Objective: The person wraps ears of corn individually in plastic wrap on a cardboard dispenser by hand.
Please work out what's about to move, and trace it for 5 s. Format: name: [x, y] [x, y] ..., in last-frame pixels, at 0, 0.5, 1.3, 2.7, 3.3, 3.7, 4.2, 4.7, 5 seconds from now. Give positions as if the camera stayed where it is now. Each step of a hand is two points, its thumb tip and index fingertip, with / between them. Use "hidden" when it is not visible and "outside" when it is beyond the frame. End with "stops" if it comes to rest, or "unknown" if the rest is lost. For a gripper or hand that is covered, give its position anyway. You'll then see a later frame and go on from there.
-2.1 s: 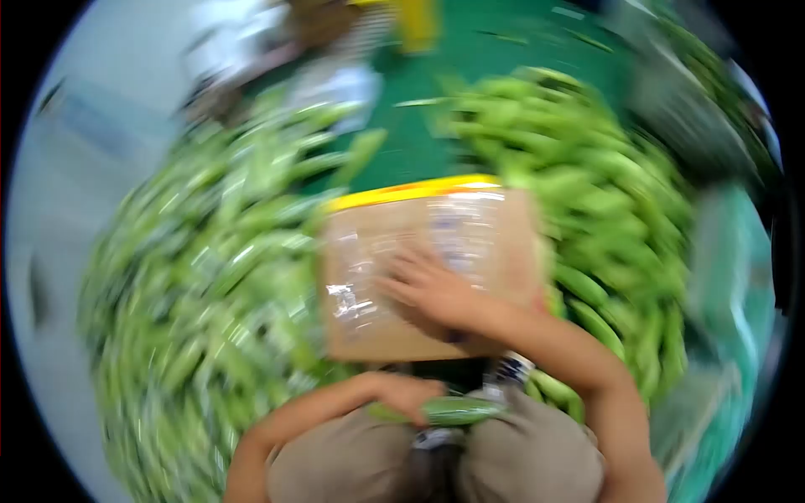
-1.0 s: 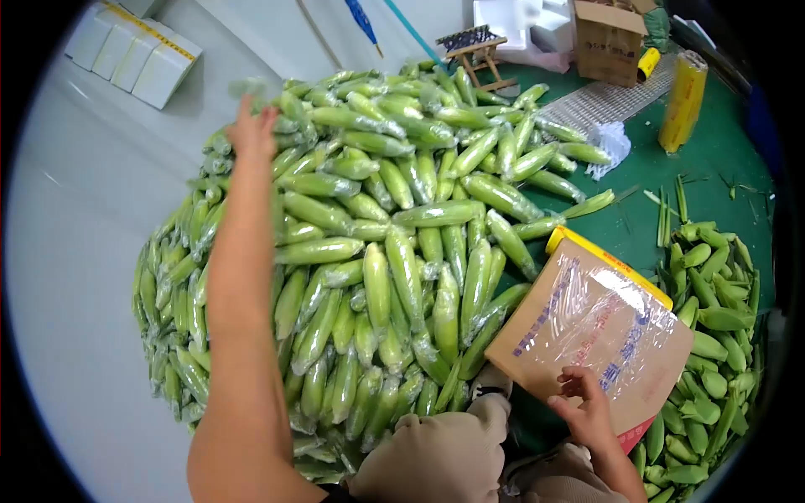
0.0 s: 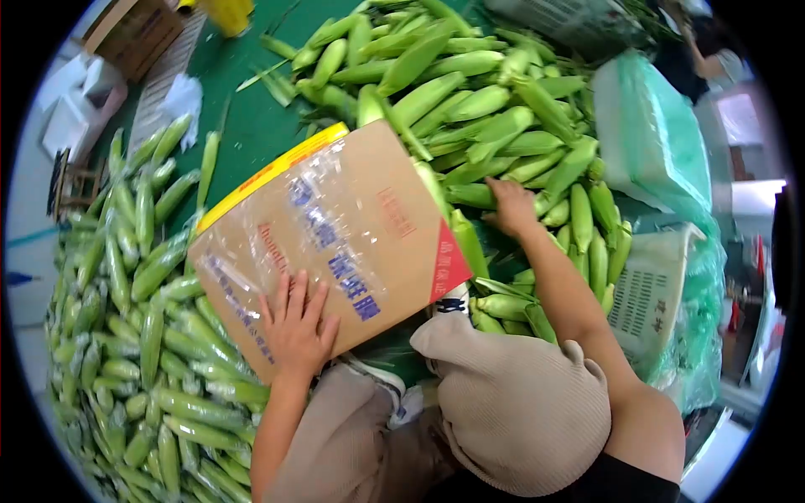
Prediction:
green ear of corn: [481, 196] [286, 228] [293, 256] [239, 246] [323, 288] [391, 390] [329, 383] [175, 374] hidden
clear plastic wrap: [289, 220] [289, 220] [293, 222] [287, 190] [286, 214] [292, 217] [288, 226] stops
left hand: [332, 316]/[322, 285] [319, 322]/[303, 299] [290, 281]/[275, 235] [219, 218]/[200, 201] [313, 302]/[301, 275] [386, 426]/[395, 397] [298, 405]/[286, 366] [229, 436]/[218, 371] unknown
right hand: [489, 215]/[496, 181] [347, 243]/[308, 194] [380, 241]/[368, 234] [290, 270]/[258, 229] [279, 284]/[266, 245] [291, 291]/[258, 258] [385, 404]/[340, 370] [218, 315]/[211, 298] [324, 256]/[332, 278]

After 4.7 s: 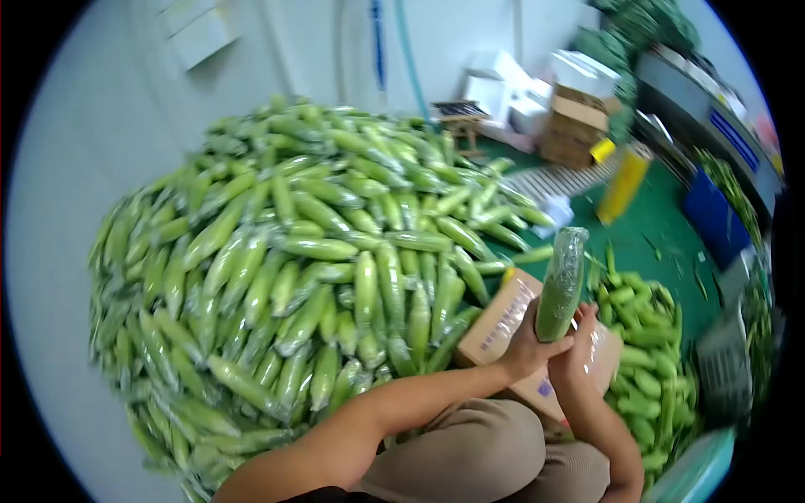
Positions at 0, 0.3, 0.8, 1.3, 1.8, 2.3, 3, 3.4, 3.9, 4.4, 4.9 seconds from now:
green ear of corn: [560, 289] [304, 109] hidden hidden hidden hidden hidden hidden hidden hidden hidden
green ear of corn: hidden hidden hidden [597, 436] [596, 436] [572, 318] [578, 321] [576, 324] [574, 327] [564, 308] [576, 336]
clear plastic wrap: [526, 314] [526, 314] [526, 314] [526, 314] [526, 314] [526, 314] [558, 327] [558, 321] [551, 325] [568, 315] [563, 325]
left hand: [531, 322]/[536, 311] [321, 121]/[316, 130] [498, 333]/[509, 318] [531, 377]/[547, 360] [532, 370]/[546, 348] [528, 366]/[541, 346] [552, 333]/[576, 319] [550, 335]/[566, 308] [510, 317]/[513, 314] [568, 292]/[572, 274] [548, 332]/[568, 323]
right hand: [584, 306]/[567, 299] [600, 342]/[590, 351] [591, 358]/[586, 361] [595, 437]/[610, 442] [593, 435]/[587, 441] [572, 349]/[576, 318] [585, 377]/[585, 365] [562, 344]/[577, 326] [570, 355]/[584, 342] [555, 338]/[574, 311] [568, 335]/[567, 335]

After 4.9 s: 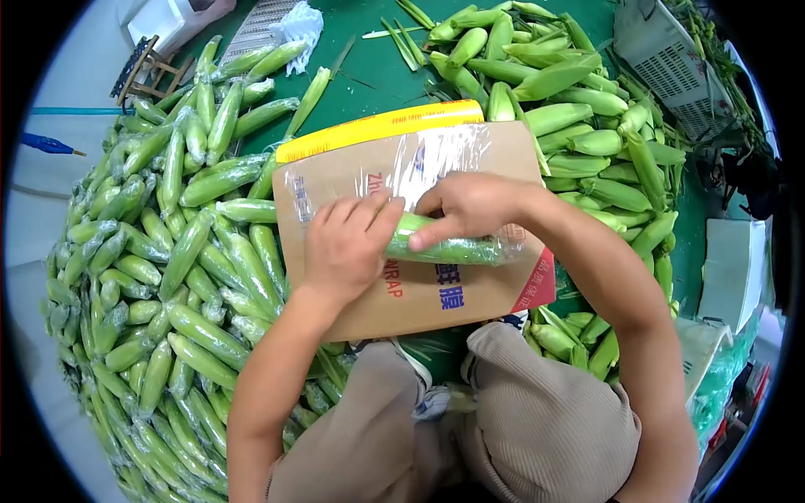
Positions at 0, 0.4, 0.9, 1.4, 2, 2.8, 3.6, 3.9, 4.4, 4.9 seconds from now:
green ear of corn: [421, 240] [427, 330] [406, 373] [93, 336] hidden hidden hidden hidden hidden hidden
green ear of corn: hidden hidden hidden hidden hidden [496, 231] [403, 221] [394, 218] [397, 229] [357, 194]
clear plastic wrap: [402, 182] [390, 223] [382, 195] [382, 195] [382, 195] [382, 195] [395, 191] [384, 177] [387, 195] [387, 159]
left hand: [380, 238]/[397, 201] [402, 366]/[410, 331] [390, 392]/[399, 355] [94, 345]/[100, 325] [327, 315]/[317, 287] [413, 299]/[408, 275] [377, 247]/[376, 199] [382, 252]/[371, 200] [305, 280]/[306, 274] [333, 158]/[307, 127]
right hand: [408, 239]/[416, 211] [392, 262]/[362, 210] [451, 396]/[428, 354] [356, 387]/[299, 326] [586, 201]/[601, 187] [505, 267]/[503, 202] [516, 247]/[510, 239] [428, 235]/[421, 193] [452, 257]/[428, 214] [406, 227]/[395, 158]

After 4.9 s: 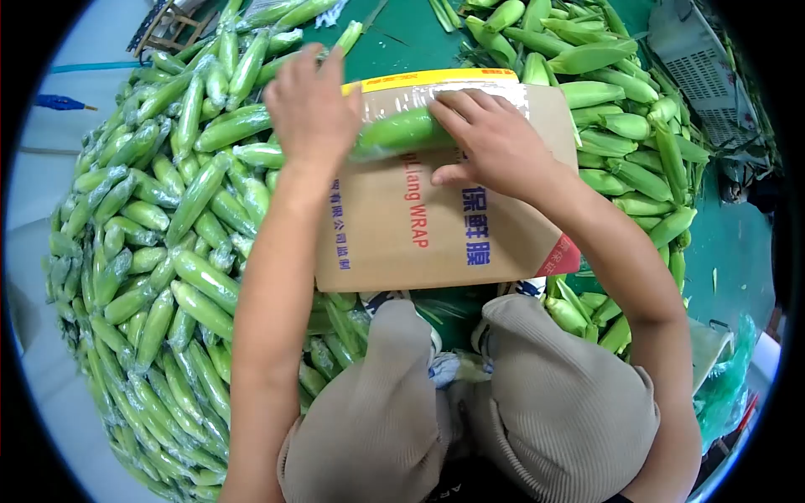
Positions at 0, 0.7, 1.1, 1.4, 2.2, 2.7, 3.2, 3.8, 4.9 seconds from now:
green ear of corn: [392, 132] [467, 249] [451, 350] [357, 290] hidden hidden hidden hidden hidden
green ear of corn: hidden hidden hidden hidden hidden hidden [643, 233] [431, 163] [417, 153]
clear plastic wrap: [421, 107] [420, 153] [424, 143] [424, 143] [424, 143] [424, 143] [424, 143] [428, 134] [416, 130]
left hand: [369, 95]/[345, 62] [439, 276]/[452, 238] [424, 374]/[461, 336] [316, 272]/[296, 237] [232, 245]/[226, 226] [459, 255]/[467, 213] [444, 249]/[449, 220] [445, 190]/[441, 137] [384, 228]/[356, 189]
right hand: [441, 171]/[437, 100] [416, 193]/[387, 143] [472, 356]/[446, 299] [421, 324]/[400, 260] [616, 171]/[628, 159] [608, 232]/[623, 212] [625, 262]/[647, 245] [499, 177]/[508, 143] [457, 190]/[454, 133]

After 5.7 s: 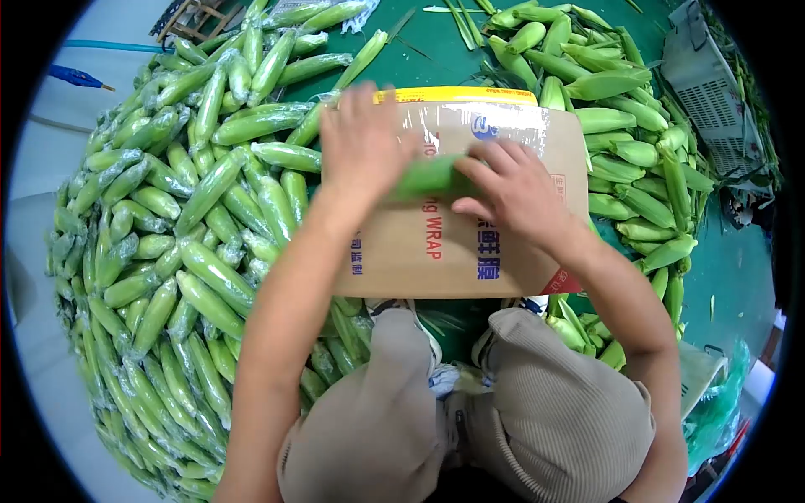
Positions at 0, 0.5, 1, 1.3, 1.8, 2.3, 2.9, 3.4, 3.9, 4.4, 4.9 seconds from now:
green ear of corn: [425, 179] [464, 201] [450, 358] [433, 345] [60, 288] hidden hidden hidden hidden hidden hidden
green ear of corn: hidden hidden hidden hidden hidden hidden [591, 152] [455, 179] [454, 180] [454, 190] [456, 175]
clear plastic wrap: [453, 132] [433, 149] [438, 163] [439, 156] [439, 156] [439, 156] [439, 156] [439, 156] [444, 155] [441, 147] [436, 152]
left hand: [414, 134]/[397, 102] [439, 205]/[454, 176] [428, 384]/[454, 360] [407, 358]/[425, 313] [57, 294]/[66, 273] [390, 259]/[392, 219] [449, 256]/[458, 223] [445, 209]/[449, 157] [443, 207]/[447, 156] [451, 231]/[450, 169] [395, 216]/[392, 204]
right hand: [465, 202]/[464, 155] [456, 173]/[452, 149] [435, 245]/[413, 202] [480, 374]/[476, 343] [427, 349]/[404, 296] [619, 239]/[634, 230] [588, 213]/[614, 178] [543, 264]/[535, 228] [528, 267]/[519, 241] [488, 208]/[482, 166] [491, 212]/[490, 162]

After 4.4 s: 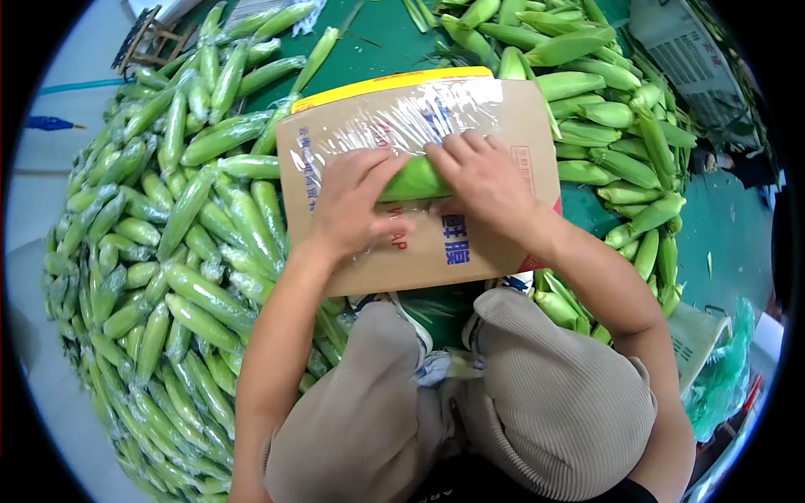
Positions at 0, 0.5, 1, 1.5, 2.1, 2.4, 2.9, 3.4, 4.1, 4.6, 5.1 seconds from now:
green ear of corn: [405, 179] [407, 163] [404, 235] [364, 133] [440, 291] [421, 342] [242, 264] hidden hidden hidden hidden
green ear of corn: hidden hidden hidden hidden hidden hidden hidden hidden [627, 169] [623, 167] [396, 125]
clear plastic wrap: [396, 136] [393, 140] [401, 155] [397, 108] [394, 165] [401, 136] stops
left hand: [408, 220]/[396, 159] [353, 213]/[348, 201] [372, 237]/[368, 205] [388, 157]/[398, 127] [419, 322]/[426, 294] [397, 365]/[422, 323] [239, 277]/[245, 242] [102, 275]/[108, 267] [428, 252]/[430, 209] [424, 253]/[428, 214] [397, 167]/[376, 107]
right hand: [446, 192]/[431, 149] [450, 194]/[440, 144] [434, 258]/[410, 203] [408, 157]/[414, 123] [375, 173]/[350, 133] [451, 365]/[420, 315] [321, 331]/[302, 218] [591, 175]/[605, 160] [616, 202]/[632, 191] [637, 181]/[644, 163] [434, 157]/[421, 110]

